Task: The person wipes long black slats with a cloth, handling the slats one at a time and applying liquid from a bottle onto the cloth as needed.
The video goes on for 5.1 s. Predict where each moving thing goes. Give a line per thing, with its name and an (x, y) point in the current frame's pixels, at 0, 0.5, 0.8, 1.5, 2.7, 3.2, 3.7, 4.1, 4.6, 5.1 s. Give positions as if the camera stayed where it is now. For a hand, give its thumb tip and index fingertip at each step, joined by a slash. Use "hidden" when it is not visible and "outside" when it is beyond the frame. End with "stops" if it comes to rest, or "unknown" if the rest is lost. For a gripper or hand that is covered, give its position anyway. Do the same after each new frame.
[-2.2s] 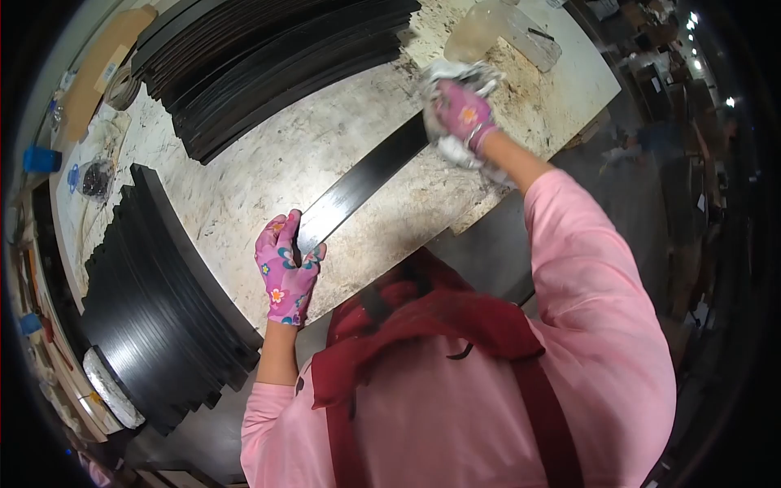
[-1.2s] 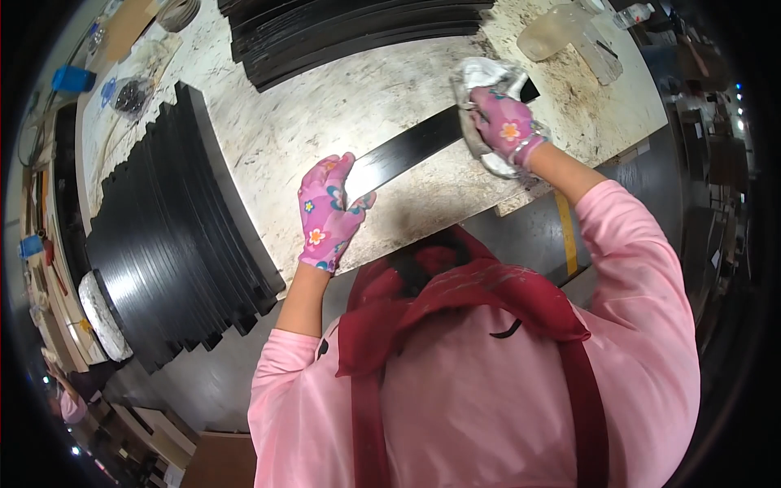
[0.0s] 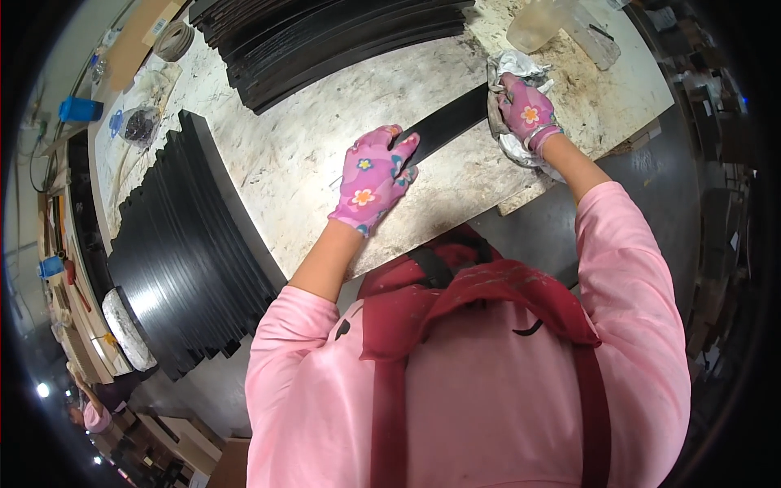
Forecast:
stained white cloth: (512, 102) (511, 101) (511, 100) (392, 141) (519, 143) (569, 124) (569, 105) outside (603, 65) (572, 104)
long black slat: (437, 129) (438, 127) (436, 128) (435, 126) (473, 106) stops
translucent bottle with white cap: (539, 22) (539, 22) (539, 22) (539, 22) (539, 22) (539, 22) (539, 22) (545, 19) (575, 30) (572, 23)
left hand: (410, 170)/(414, 140) (420, 161)/(423, 136) (407, 168)/(407, 137) (366, 202)/(342, 168) (478, 107)/(474, 108) (552, 78)/(557, 82) (511, 35)/(503, 13) (541, 28)/(523, 3) (539, 43)/(549, 7) (520, 4)/(556, 2)
right hand: (501, 94)/(506, 87) (500, 94)/(504, 88) (499, 96)/(501, 83) (380, 177)/(384, 164) (553, 114)/(537, 112) (580, 104)/(574, 84) (583, 98)/(575, 79) (573, 7)/outside (616, 72)/(618, 57) (586, 111)/(589, 89)

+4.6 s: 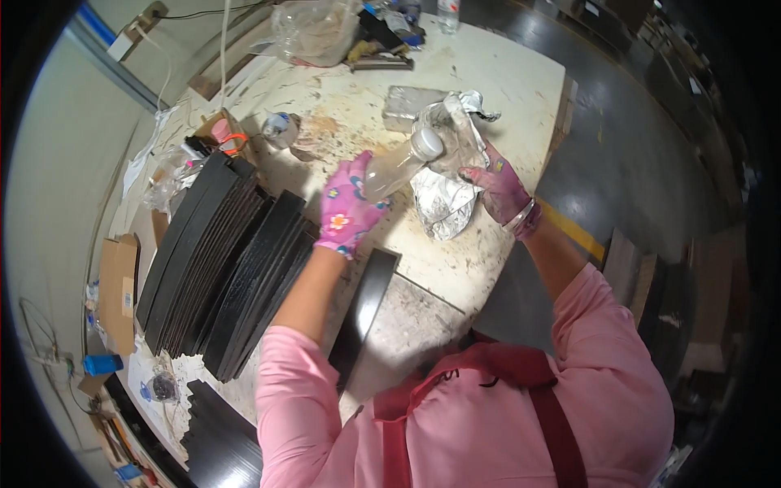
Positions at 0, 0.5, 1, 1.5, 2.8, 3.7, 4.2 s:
stained white cloth: (449, 168) (446, 234) (452, 246) (471, 229) (326, 349) (327, 349) (352, 266)
long black slat: (360, 317) (360, 317) (360, 317) (360, 317) (342, 353) (345, 345) (353, 348)
translucent bottle with white cap: (397, 167) (359, 219) (371, 232) (375, 163) (369, 189) stops
left hand: (382, 200)/(366, 153) (321, 223)/(348, 181) (344, 219)/(366, 194) (401, 190)/(371, 155) (335, 411)/(290, 401) (337, 413)/(309, 399) (350, 429)/(319, 418)
right hand: (464, 168)/(461, 135) (459, 235)/(457, 195) (469, 239)/(459, 204) (511, 223)/(495, 208) (334, 367)/(322, 352) (337, 358)/(333, 346) (353, 289)/(359, 280)

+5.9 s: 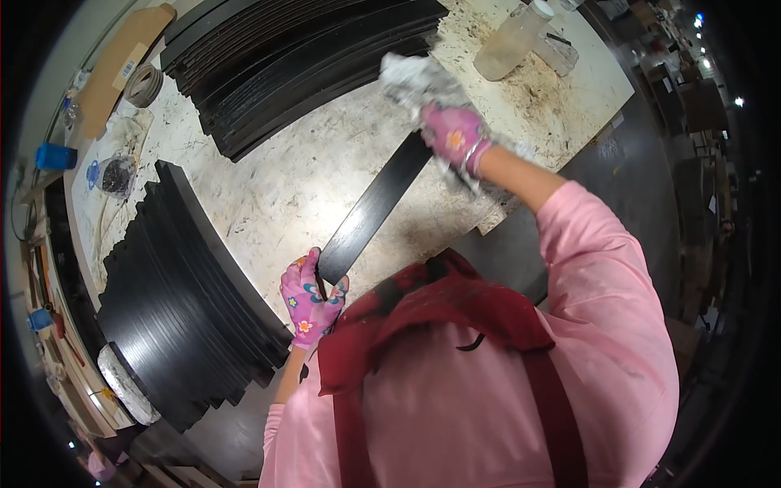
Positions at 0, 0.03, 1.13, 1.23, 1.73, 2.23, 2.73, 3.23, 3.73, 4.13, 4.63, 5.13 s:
stained white cloth: (430, 98) (422, 105) (461, 86) (476, 89) (350, 209) (344, 204) (379, 128) (409, 92) (439, 106) (433, 106) (439, 109) (460, 156)
long black slat: (384, 189) (382, 191) (399, 174) (396, 180) (376, 165) (368, 168) (359, 207) (362, 204) (368, 208) (370, 200) (220, 231) hidden
left hand: (341, 280)/(316, 248) (342, 280)/(316, 248) (345, 286)/(318, 253) (344, 281)/(318, 247) (306, 251)/(335, 243) (304, 255)/(332, 245) (317, 303)/(334, 293) (317, 306)/(330, 298) (325, 312)/(310, 315) (375, 272)/(336, 266) (244, 286)/(217, 258) (419, 172)/(389, 117)
right hand: (430, 127)/(433, 121) (432, 124)/(436, 117) (448, 94)/(451, 85) (472, 77)/(479, 68) (342, 217)/(345, 209) (342, 193)/(342, 187) (373, 144)/(372, 141) (402, 110)/(401, 104) (435, 103)/(438, 91) (432, 104)/(433, 92) (435, 106)/(434, 93) (482, 116)/(455, 110)

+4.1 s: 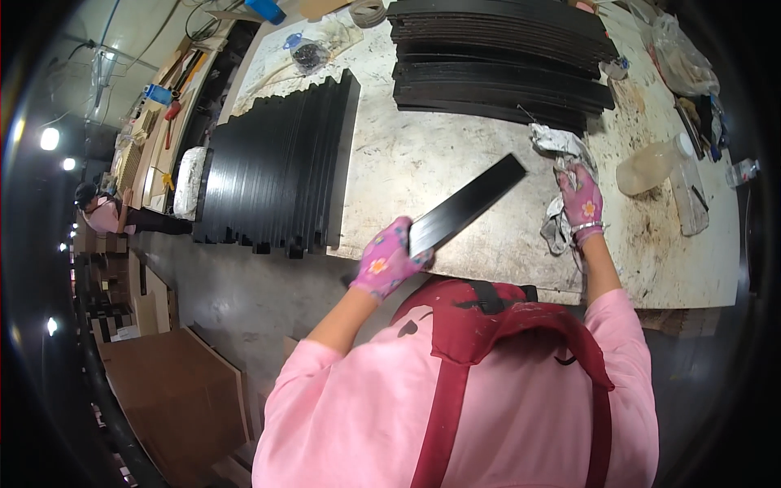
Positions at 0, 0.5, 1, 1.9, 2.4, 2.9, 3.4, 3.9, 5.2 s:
stained white cloth: (561, 177) (564, 182) (547, 218) (549, 218) (601, 256) (573, 195) (477, 164) (521, 177) (600, 281)
long black slat: (466, 204) (355, 143) hidden hidden hidden hidden hidden hidden hidden
long black slat: hidden hidden hidden (528, 79) (533, 183) (488, 188) (482, 181) (499, 181) (642, 200)
left hand: (429, 253)/(408, 228) (339, 189)/(338, 156) (506, 198)/(511, 148) (455, 90)/(445, 59) (459, 204)/(455, 169) (428, 214)/(420, 163) (434, 215)/(422, 161) (435, 217)/(439, 182) (606, 225)/(614, 210)
right hand: (561, 174)/(569, 166) (562, 177)/(569, 168) (582, 199)/(566, 182) (575, 234)/(564, 226) (623, 262)/(616, 246) (561, 193)/(569, 177) (460, 201)/(463, 178) (507, 212)/(519, 194) (619, 281)/(599, 259)

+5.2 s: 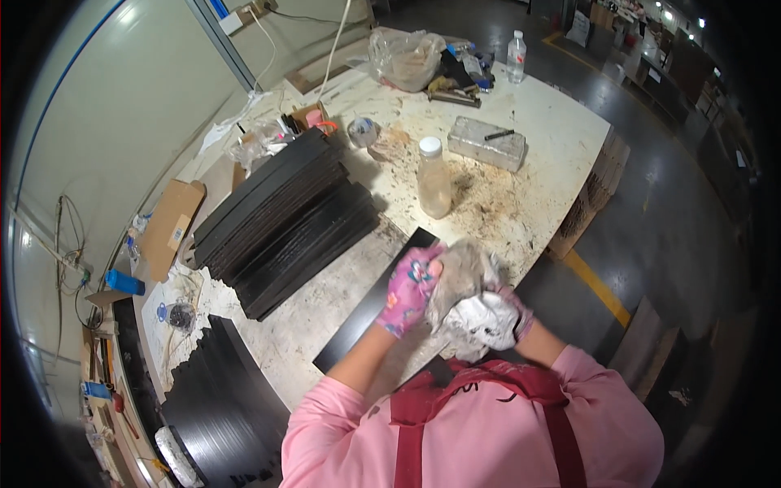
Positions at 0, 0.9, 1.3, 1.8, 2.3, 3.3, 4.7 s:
stained white cloth: (471, 296) (485, 171) (497, 215) (491, 221) (503, 220) (433, 246) (364, 334)
long black slat: (370, 305) (370, 305) (370, 305) (370, 305) (370, 305) (371, 309) (355, 316)
translucent bottle with white cap: (433, 179) (457, 182) (435, 176) (428, 178) (445, 181) (415, 175) (415, 175)
left hand: (433, 265)/(432, 247) (457, 201)/(444, 171) (410, 188)/(431, 156) (404, 183)/(428, 160) (423, 203)/(428, 169) (337, 381)/(311, 358) (342, 368)/(317, 352)
right hand: (483, 280)/(454, 287) (490, 178)/(487, 140) (515, 205)/(503, 197) (511, 198)/(498, 195) (521, 196)/(506, 192) (425, 240)/(419, 213) (357, 330)/(349, 302)

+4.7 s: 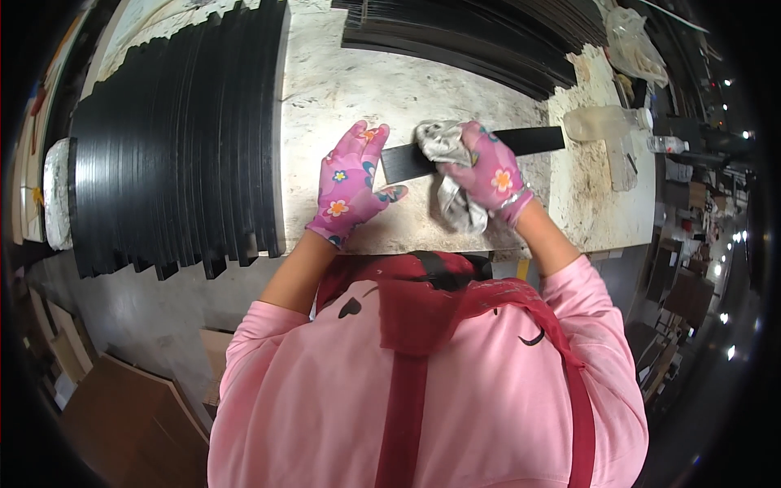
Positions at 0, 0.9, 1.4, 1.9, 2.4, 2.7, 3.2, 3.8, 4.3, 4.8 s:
stained white cloth: (451, 168) (404, 163) (438, 163) (446, 163) (509, 149) (484, 159) (544, 144) (504, 162) (555, 164) (472, 150)
long black slat: (476, 149) (483, 146) (475, 149) (484, 151) (482, 154) (477, 155) (480, 158) (438, 170) (482, 166) (449, 175)
left hand: (396, 183)/(383, 140) (438, 225)/(452, 195) (397, 181)/(387, 142) (389, 193)/(381, 161) (378, 203)/(373, 166) (375, 203)/(367, 167) (368, 214)/(359, 178) (345, 227)/(329, 190) (362, 221)/(372, 180) (363, 232)/(376, 233)
right hand: (452, 160)/(467, 127) (396, 164)/(377, 139) (429, 149)/(430, 127) (451, 166)/(459, 137) (492, 143)/(497, 130) (482, 144)/(489, 138) (543, 125)/(553, 119) (503, 138)/(513, 121) (563, 133)/(574, 127) (451, 143)/(451, 133)

